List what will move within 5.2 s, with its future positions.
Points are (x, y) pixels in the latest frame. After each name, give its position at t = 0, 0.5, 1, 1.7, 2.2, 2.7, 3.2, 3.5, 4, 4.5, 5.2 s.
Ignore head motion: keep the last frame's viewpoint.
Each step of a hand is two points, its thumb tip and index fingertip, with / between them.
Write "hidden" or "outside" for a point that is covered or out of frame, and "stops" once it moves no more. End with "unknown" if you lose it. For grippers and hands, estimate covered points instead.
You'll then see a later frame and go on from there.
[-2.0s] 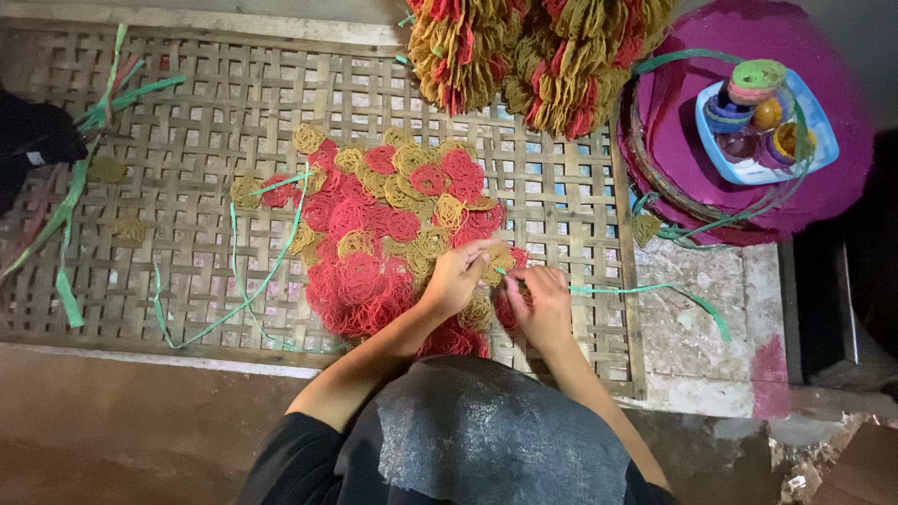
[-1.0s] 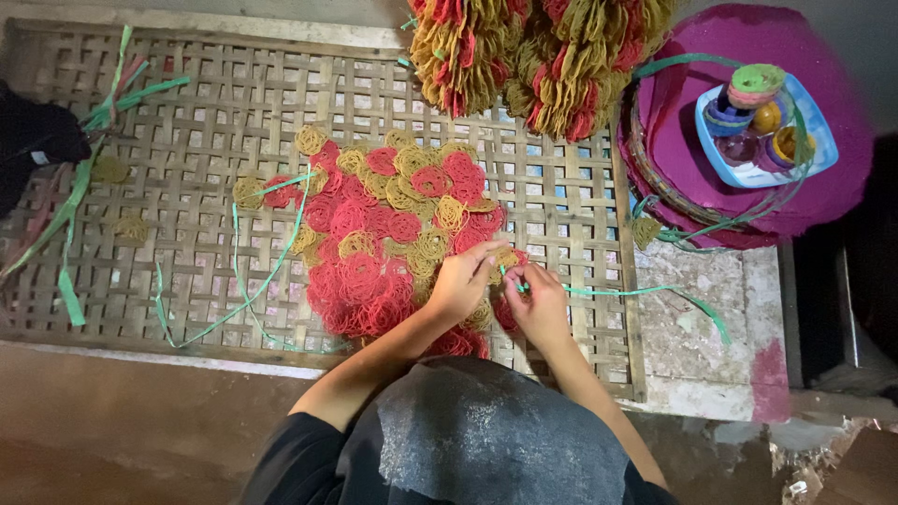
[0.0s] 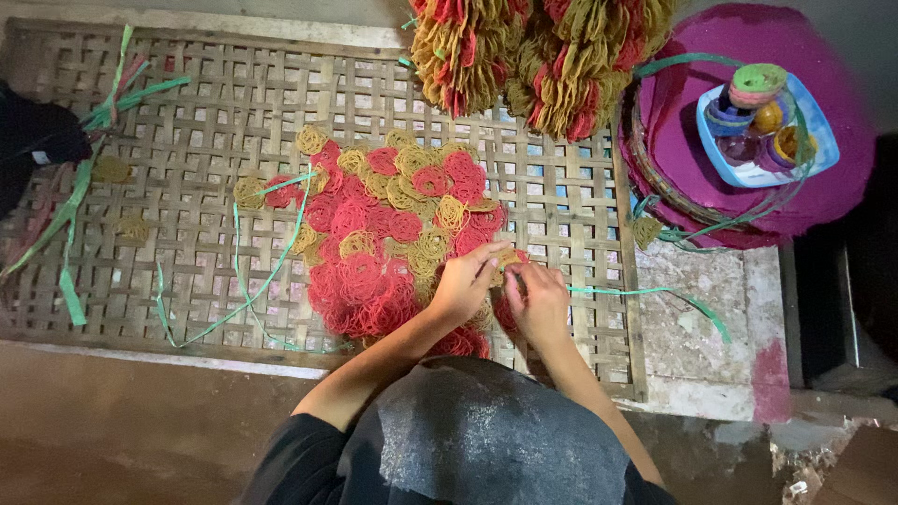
yellow spiral cracker: (505, 260) (504, 260) (503, 268) (536, 270) (531, 275) (527, 294) hidden hidden hidden hidden hidden
yellow spiral cracker: hidden hidden hidden hidden hidden hidden (469, 280) (486, 281) (497, 274) (500, 276) (516, 285)
left hand: (495, 260)/(505, 242) (496, 258)/(507, 242) (494, 271)/(510, 250) (521, 277)/(530, 264) (517, 280)/(521, 276) (526, 289)/(529, 281) (472, 281)/(477, 274) (477, 281)/(497, 272) (489, 285)/(506, 267) (493, 290)/(507, 272) (500, 279)/(516, 275)
right hand: (508, 277)/(512, 270) (507, 276)/(510, 270) (515, 276)/(516, 246) (544, 272)/(552, 254) (538, 282)/(535, 271) (539, 294)/(540, 271) (518, 293)/(518, 285) (508, 291)/(509, 285) (506, 288)/(511, 285) (504, 287)/(511, 285) (523, 284)/(521, 280)

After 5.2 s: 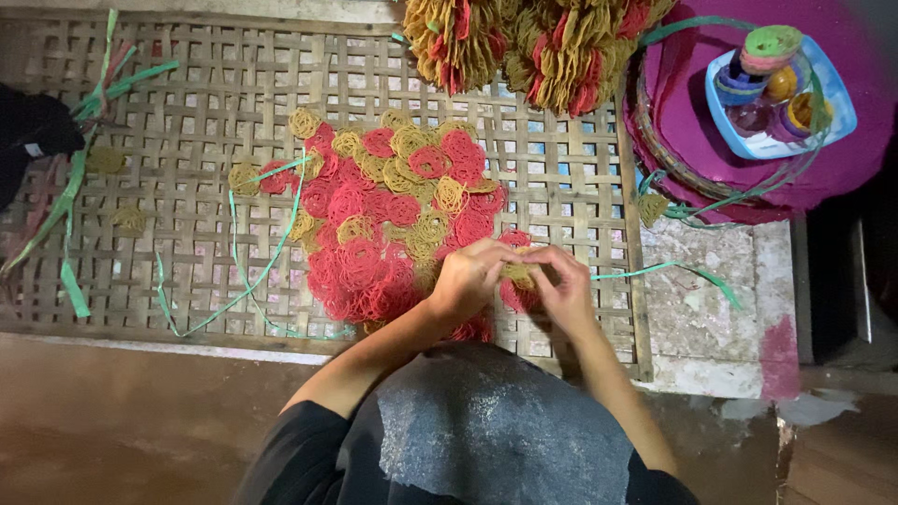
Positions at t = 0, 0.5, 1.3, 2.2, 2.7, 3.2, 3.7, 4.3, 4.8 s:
yellow spiral cracker: hidden hidden hidden (477, 239) (495, 250) (523, 267) hidden hidden hidden
yellow spiral cracker: hidden hidden hidden hidden hidden hidden hidden (484, 245) (504, 243)
left hand: (502, 261)/(518, 257) (523, 254)/(532, 250) (510, 245)/(514, 240) (476, 244)/(483, 227) (488, 250)/(502, 241) (490, 238)/(494, 232) (510, 278)/(522, 236) (483, 234)/(498, 225) (502, 245)/(511, 228)
right hand: (526, 266)/(524, 262) (539, 274)/(542, 254) (517, 264)/(527, 250) (500, 251)/(505, 248) (503, 250)/(513, 239) (549, 275)/(541, 260) (538, 251)/(533, 253) (515, 257)/(516, 255) (512, 255)/(517, 253)

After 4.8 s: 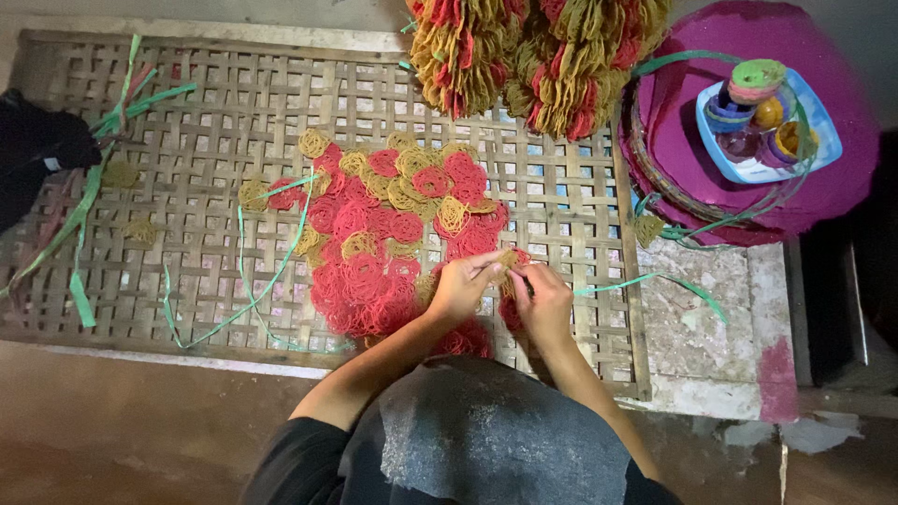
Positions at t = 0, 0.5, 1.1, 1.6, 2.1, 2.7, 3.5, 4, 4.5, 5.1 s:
yellow spiral cracker: (504, 261) (517, 269) (524, 290) hidden hidden hidden hidden hidden hidden hidden
yellow spiral cracker: hidden hidden hidden (475, 272) (492, 259) (530, 287) hidden hidden hidden hidden
yellow spiral cracker: (450, 215) (450, 215) (450, 215) (450, 215) (450, 215) (450, 215) (489, 250) (496, 258) stops
left hand: (502, 264)/(511, 247) (506, 266)/(511, 259) (518, 275)/(519, 263) (475, 274)/(470, 256) (485, 268)/(499, 251) (531, 274)/(539, 263) (477, 247)/(492, 232) (480, 260)/(497, 246) (488, 263)/(503, 248) (490, 268)/(505, 252)
right hand: (512, 273)/(517, 271) (522, 276)/(526, 252) (529, 275)/(526, 269) (510, 281)/(506, 279) (500, 273)/(504, 274) (554, 282)/(558, 261) (509, 267)/(514, 265) stops

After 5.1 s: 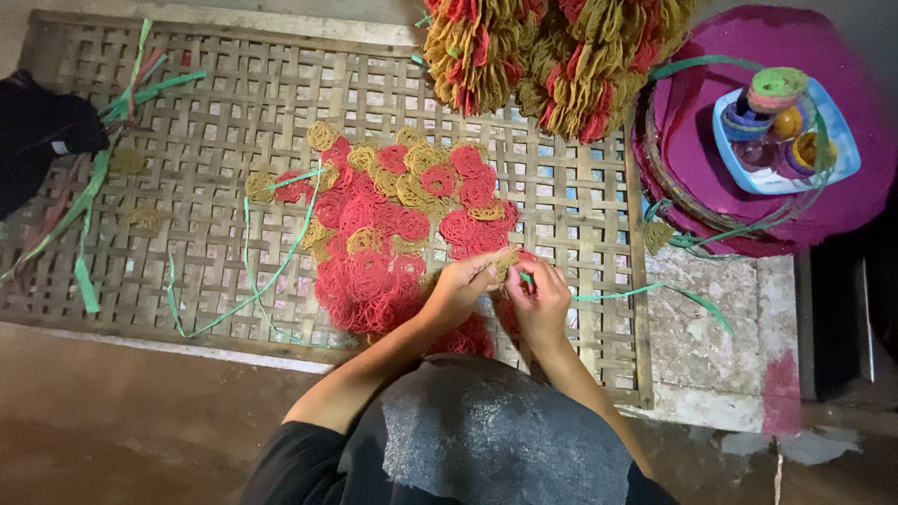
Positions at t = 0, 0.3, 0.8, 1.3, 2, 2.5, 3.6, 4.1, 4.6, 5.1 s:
yellow spiral cracker: (505, 261) (505, 262) (504, 261) (505, 264) (507, 267) (513, 264) (521, 280) (519, 280) (540, 272) (532, 275)
left hand: (495, 269)/(510, 253) (494, 270)/(509, 255) (494, 273)/(507, 258) (495, 274)/(508, 258) (484, 265)/(506, 257) (494, 274)/(512, 255) (505, 271)/(513, 264) (511, 293)/(504, 289) (525, 272)/(523, 268) (531, 268)/(531, 263)
right hand: (511, 271)/(518, 269) (510, 274)/(517, 273) (510, 274)/(516, 271) (512, 274)/(516, 269) (513, 283)/(517, 279) (504, 281)/(511, 276) (539, 290)/(541, 286) (533, 291)/(536, 287) (562, 300)/(555, 285) (528, 290)/(532, 279)

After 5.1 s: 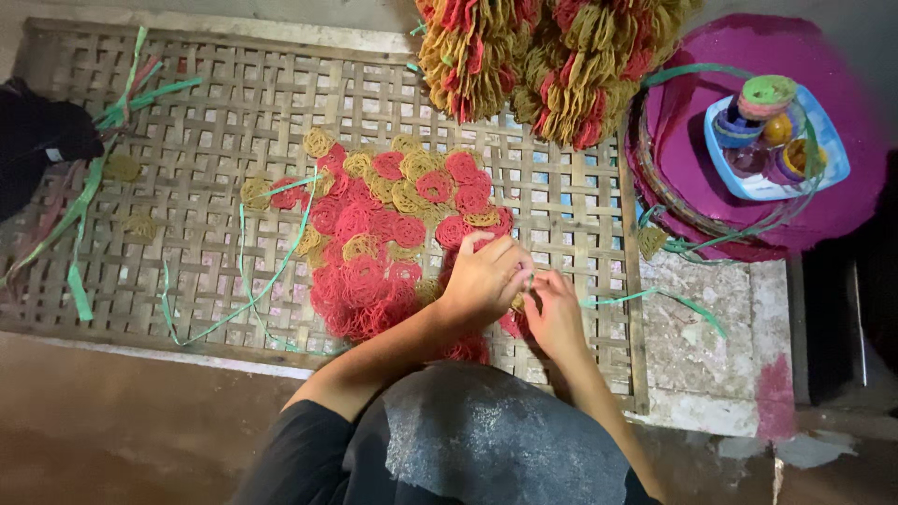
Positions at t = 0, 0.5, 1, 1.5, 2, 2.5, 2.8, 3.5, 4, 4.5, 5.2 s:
red spiral cracker: (434, 187) (445, 179) (473, 242) (506, 259) (548, 273) (513, 273) hidden hidden hidden hidden hidden
red spiral cracker: hidden hidden hidden (456, 233) (456, 233) (457, 230) (473, 246) (508, 268) (512, 290) (513, 285) hidden
left hand: (526, 273)/(526, 268) (466, 200)/(467, 163) (462, 221)/(474, 219) (490, 264)/(507, 251) (532, 284)/(543, 275) (462, 239)/(456, 210) (455, 230)/(466, 220) (489, 263)/(502, 258) (517, 261)/(527, 246) (490, 241)/(495, 227) (487, 255)/(493, 248)
right hand: (524, 294)/(527, 284) (538, 278)/(529, 272) (508, 267)/(508, 266) (508, 265)/(509, 266) (552, 285)/(556, 262) (533, 282)/(522, 283) (510, 277)/(505, 285) (508, 274)/(506, 272) (528, 274)/(523, 273) (530, 275)/(527, 272) (517, 269)/(521, 271)

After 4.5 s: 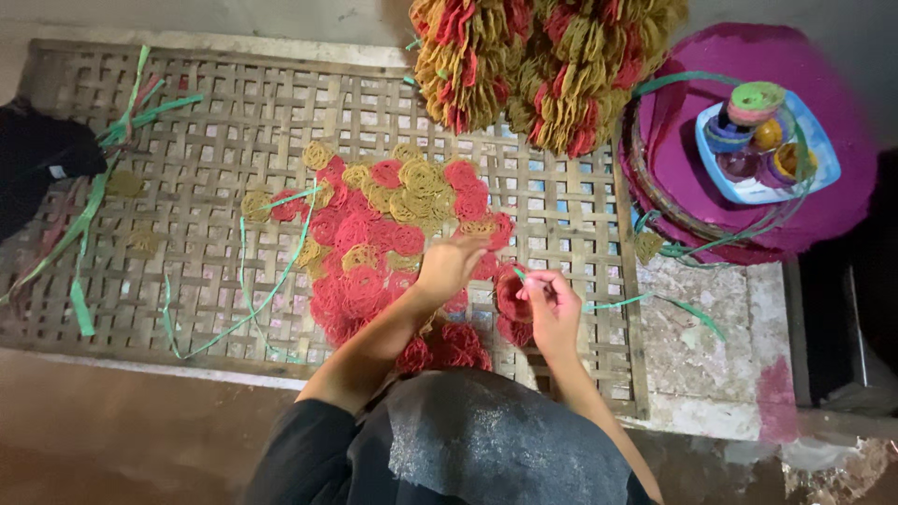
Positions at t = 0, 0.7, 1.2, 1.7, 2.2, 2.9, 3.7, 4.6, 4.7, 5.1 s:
red spiral cracker: (481, 264) (495, 260) (500, 260) (503, 264) (504, 274) (521, 291) hidden hidden hidden hidden
yellow spiral cracker: hidden hidden hidden hidden hidden hidden hidden (481, 254) (491, 256) (512, 269)
left hand: (489, 249)/(493, 235) (486, 263)/(492, 256) (490, 266)/(494, 255) (493, 271)/(496, 259) (491, 269)/(505, 264) (505, 276)/(509, 273) (516, 302)/(524, 274) (467, 253)/(482, 243) (474, 261)/(492, 249) (493, 273)/(502, 264)
right hand: (529, 282)/(526, 279) (516, 277)/(520, 278) (514, 279)/(519, 278) (509, 279)/(512, 272) (511, 274)/(517, 273) (545, 306)/(530, 290) (517, 294)/(512, 294) (499, 267)/(503, 268) (495, 268)/(502, 269) (513, 272)/(518, 271)

